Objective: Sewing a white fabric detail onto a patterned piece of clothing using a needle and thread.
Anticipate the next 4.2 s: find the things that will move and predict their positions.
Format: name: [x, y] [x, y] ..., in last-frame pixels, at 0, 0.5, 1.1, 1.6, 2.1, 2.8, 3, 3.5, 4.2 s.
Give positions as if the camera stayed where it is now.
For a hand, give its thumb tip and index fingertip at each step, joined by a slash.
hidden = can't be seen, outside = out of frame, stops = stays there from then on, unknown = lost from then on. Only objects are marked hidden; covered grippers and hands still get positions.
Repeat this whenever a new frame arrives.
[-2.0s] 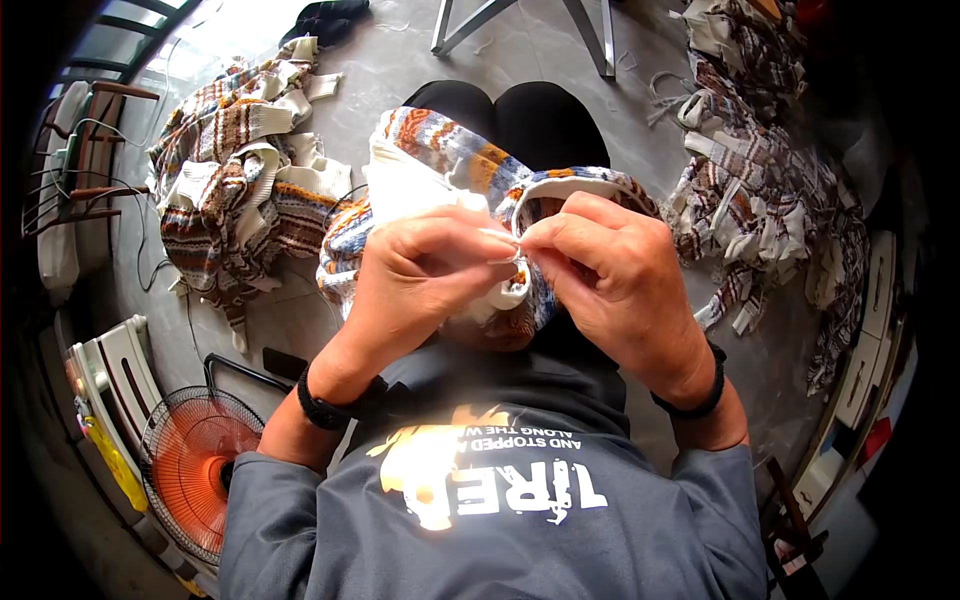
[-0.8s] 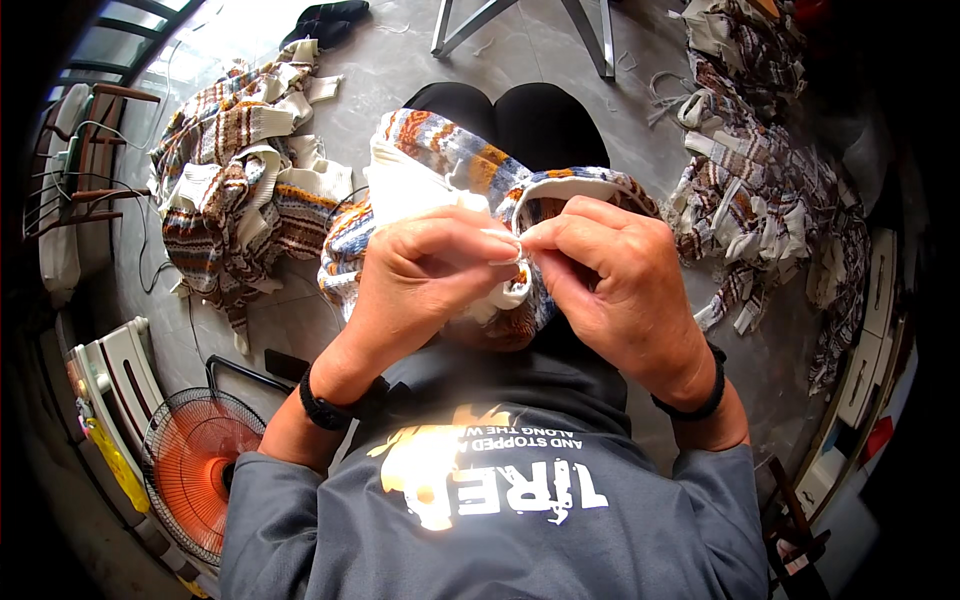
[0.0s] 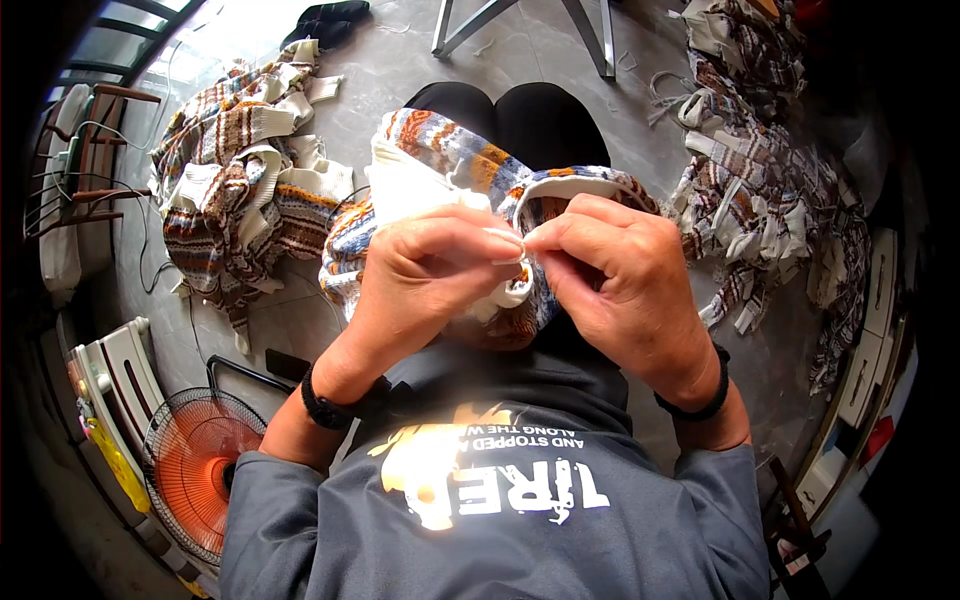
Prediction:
needle with white thread: [523, 244] [524, 246] [523, 248] [507, 235] [765, 123] [523, 245] [520, 245] [518, 247] [557, 237]
right hand: [549, 249]/[540, 244] [548, 247]/[542, 243] [549, 246]/[546, 242] [518, 204]/[518, 212] [849, 77]/[837, 96] [549, 253]/[540, 242] [546, 254]/[536, 243] [543, 256]/[537, 253] [613, 191]/[603, 184]

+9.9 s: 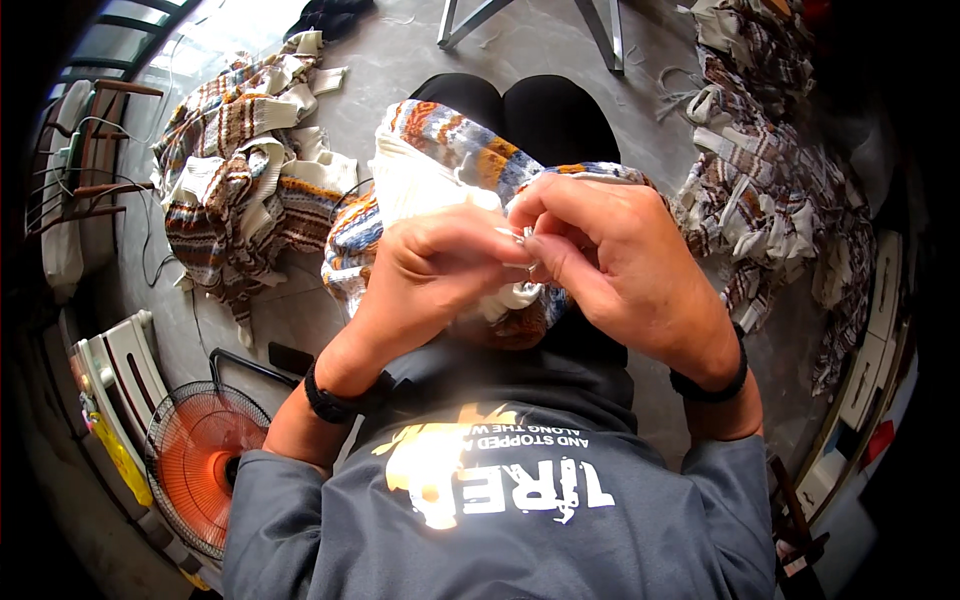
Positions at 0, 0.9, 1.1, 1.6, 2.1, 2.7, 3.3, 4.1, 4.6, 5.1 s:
needle with white thread: [525, 234] [702, 87] [532, 228] [523, 247] [523, 248] [521, 253] [513, 236] [715, 352] [516, 240] [519, 240]
left hand: [510, 276]/[518, 260] [506, 258]/[513, 243] [505, 251]/[512, 239] [504, 254]/[514, 242] [508, 257]/[515, 244] [509, 262]/[517, 246] [505, 274]/[513, 255] stops

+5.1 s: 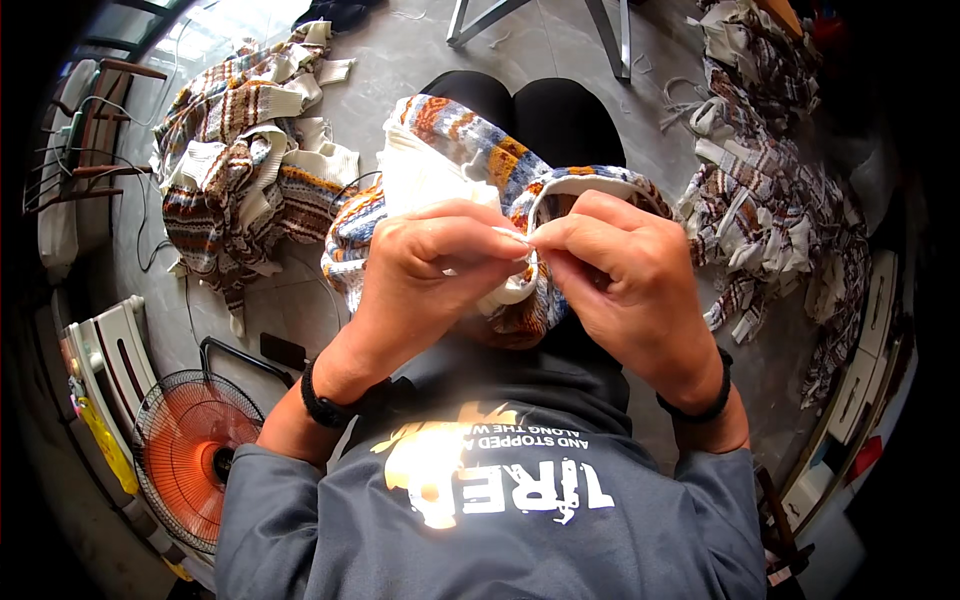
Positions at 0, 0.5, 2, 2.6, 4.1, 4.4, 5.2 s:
needle with white thread: [528, 240] [526, 240] [530, 242] [528, 244] [653, 102] [636, 112] [525, 240]
right hand: [550, 250]/[542, 238] [543, 252]/[536, 244] [542, 244]/[540, 240] [542, 247]/[545, 245] [766, 24]/[733, 14] [765, 63]/[743, 40] [550, 251]/[542, 239]

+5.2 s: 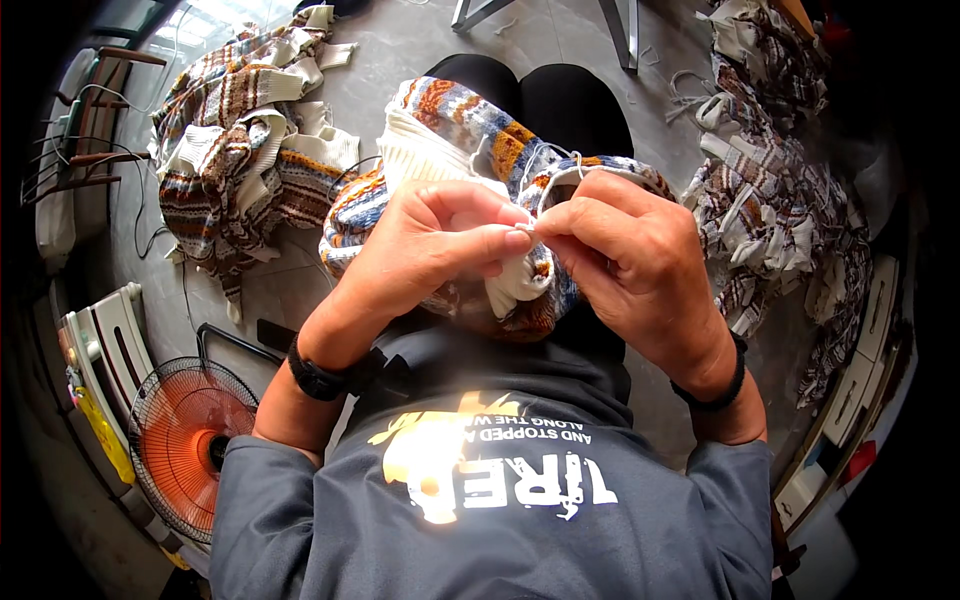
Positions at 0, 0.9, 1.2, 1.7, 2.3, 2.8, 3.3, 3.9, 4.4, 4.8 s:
needle with white thread: [533, 228] [531, 231] [528, 231] [709, 314] [521, 228] stops
left hand: [521, 235]/[527, 226] [522, 242]/[528, 230] [518, 244]/[525, 232] [508, 259]/[514, 246] [506, 256]/[513, 246] [503, 259]/[518, 245] [504, 265]/[518, 247] stops

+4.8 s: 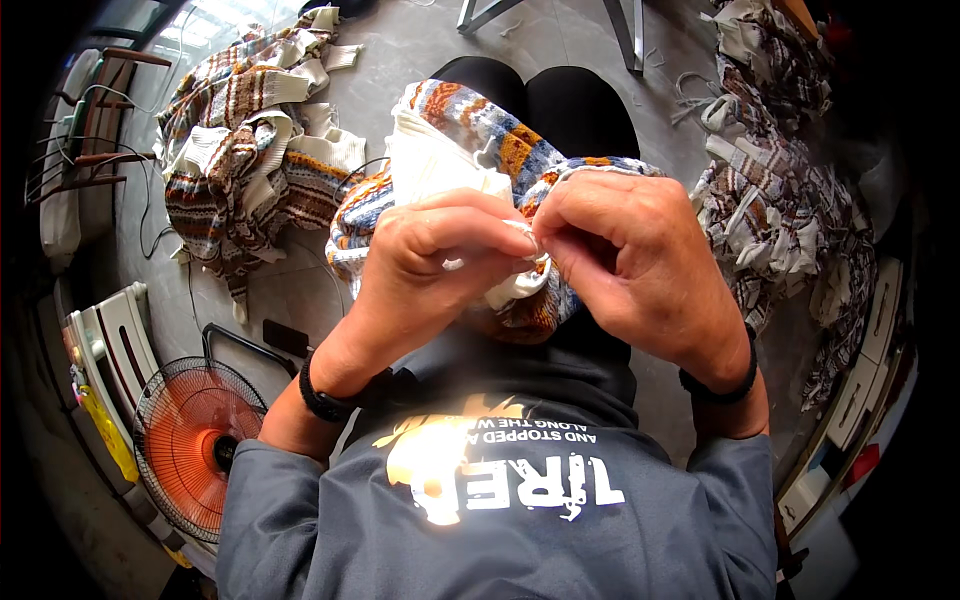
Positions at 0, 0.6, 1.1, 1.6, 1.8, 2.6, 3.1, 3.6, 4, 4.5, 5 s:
needle with white thread: [533, 231] [530, 231] [522, 226] [505, 219] [504, 216] [542, 214] [532, 235] [529, 235] [530, 235] [531, 240] [521, 232]
left hand: [517, 264]/[528, 250] [516, 263]/[528, 250] [517, 257]/[528, 244] [517, 261]/[519, 242] [517, 265]/[518, 248] [510, 243]/[519, 234] [516, 243]/[523, 232] [517, 244]/[523, 233] [520, 245]/[523, 234] [522, 248]/[525, 238] [525, 253]/[528, 242]
right hand: [565, 233]/[562, 232] [562, 234]/[560, 233] [536, 234]/[542, 230] [514, 234]/[531, 226] [504, 222]/[519, 216] [583, 210]/[575, 203] [560, 244]/[553, 235] [557, 246]/[551, 234] [556, 247]/[552, 236] [553, 245]/[555, 239] [543, 256]/[532, 238]

